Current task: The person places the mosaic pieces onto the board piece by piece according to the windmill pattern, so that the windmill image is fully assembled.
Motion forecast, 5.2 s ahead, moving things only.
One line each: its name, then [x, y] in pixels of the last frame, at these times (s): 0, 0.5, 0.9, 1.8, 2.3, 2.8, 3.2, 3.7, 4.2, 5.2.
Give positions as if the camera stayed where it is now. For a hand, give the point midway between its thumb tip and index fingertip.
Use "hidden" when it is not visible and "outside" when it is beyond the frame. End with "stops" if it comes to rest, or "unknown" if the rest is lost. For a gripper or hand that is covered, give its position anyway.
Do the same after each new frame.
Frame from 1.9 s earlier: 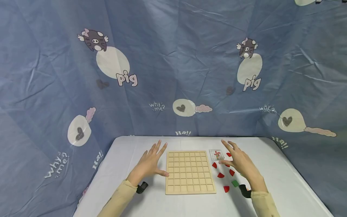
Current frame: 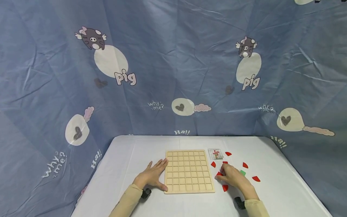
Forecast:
red quarter-circle mosaic piece: [219, 174] [219, 174] [221, 173] [220, 176] [219, 174] [215, 168] [202, 158] [189, 156] [187, 158] [186, 158]
right hand: [215, 176] [214, 175] [215, 174] [217, 176] [216, 175] [212, 168] [199, 158] [186, 156] [183, 157] [183, 159]

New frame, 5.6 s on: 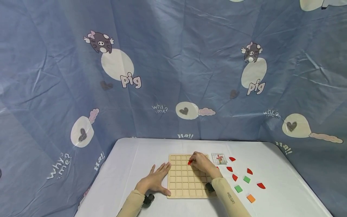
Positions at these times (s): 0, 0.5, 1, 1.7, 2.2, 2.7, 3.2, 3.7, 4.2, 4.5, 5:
right hand: [186, 163] [186, 163] [187, 161] [207, 160] [215, 165] [213, 169] [213, 170] [215, 172] stops

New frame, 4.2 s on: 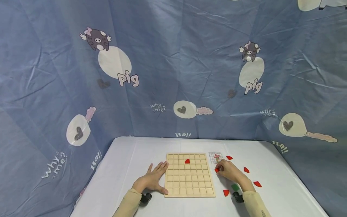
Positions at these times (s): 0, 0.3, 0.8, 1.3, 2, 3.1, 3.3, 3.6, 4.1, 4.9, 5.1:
red quarter-circle mosaic piece: [217, 170] [218, 170] [217, 170] [216, 170] [216, 171] [203, 163] [197, 162] [190, 162] [187, 165] stops
right hand: [213, 171] [213, 172] [214, 172] [212, 171] [213, 171] [198, 165] [193, 163] [186, 163] [183, 166] stops

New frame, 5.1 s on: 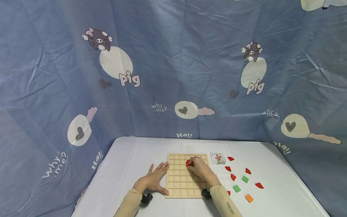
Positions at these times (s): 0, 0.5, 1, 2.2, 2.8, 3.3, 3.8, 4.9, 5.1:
right hand: [185, 167] [185, 166] [186, 167] [209, 165] [224, 168] [224, 169] [222, 170] stops

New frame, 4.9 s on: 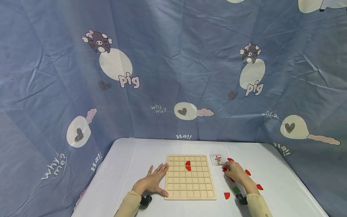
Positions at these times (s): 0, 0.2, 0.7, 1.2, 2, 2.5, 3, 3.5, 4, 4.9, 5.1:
red quarter-circle mosaic piece: [224, 170] [224, 170] [224, 170] [223, 170] [222, 171] [223, 170] [222, 171] [219, 175] [219, 174] [206, 167] [202, 166]
right hand: [220, 171] [220, 170] [220, 171] [219, 171] [219, 172] [219, 172] [217, 172] [216, 172] [215, 175] [203, 167] [198, 167]

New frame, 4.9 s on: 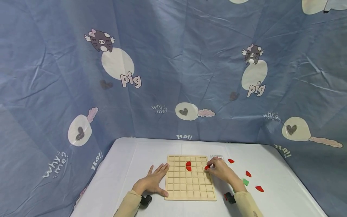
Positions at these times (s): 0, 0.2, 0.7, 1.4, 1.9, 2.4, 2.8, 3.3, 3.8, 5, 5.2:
red quarter-circle mosaic piece: [207, 168] [203, 167] [195, 167] stops
right hand: [203, 168] [199, 167] [192, 167] [190, 170] [191, 168] [192, 166] [203, 162] [224, 158] [229, 159] [226, 162] [227, 163]

